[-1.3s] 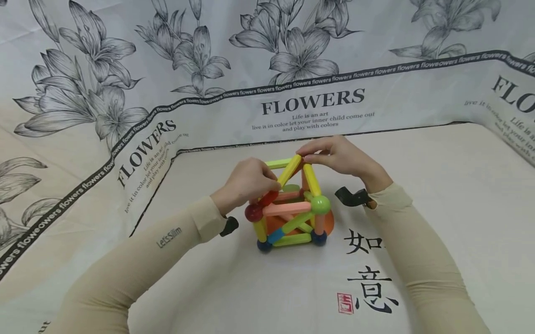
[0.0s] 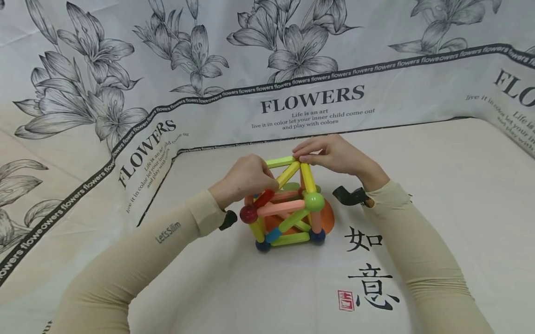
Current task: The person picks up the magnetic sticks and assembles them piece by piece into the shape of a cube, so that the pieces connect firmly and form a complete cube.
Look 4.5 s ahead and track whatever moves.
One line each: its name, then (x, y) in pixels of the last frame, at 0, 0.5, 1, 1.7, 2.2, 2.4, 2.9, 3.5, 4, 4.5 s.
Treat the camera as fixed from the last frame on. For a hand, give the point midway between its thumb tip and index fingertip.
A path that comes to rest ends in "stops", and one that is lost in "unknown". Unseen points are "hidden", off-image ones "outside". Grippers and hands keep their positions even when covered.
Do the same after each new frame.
colorful magnetic stick cube frame: (286, 207) (286, 208) (286, 208) (285, 207) (283, 200) (282, 199) (285, 195) stops
left hand: (281, 189) (285, 189) (284, 187) (269, 214) (262, 206) (261, 204) stops
right hand: (306, 160) (306, 159) (307, 159) (308, 157) (309, 153) (309, 153) (310, 148) stops

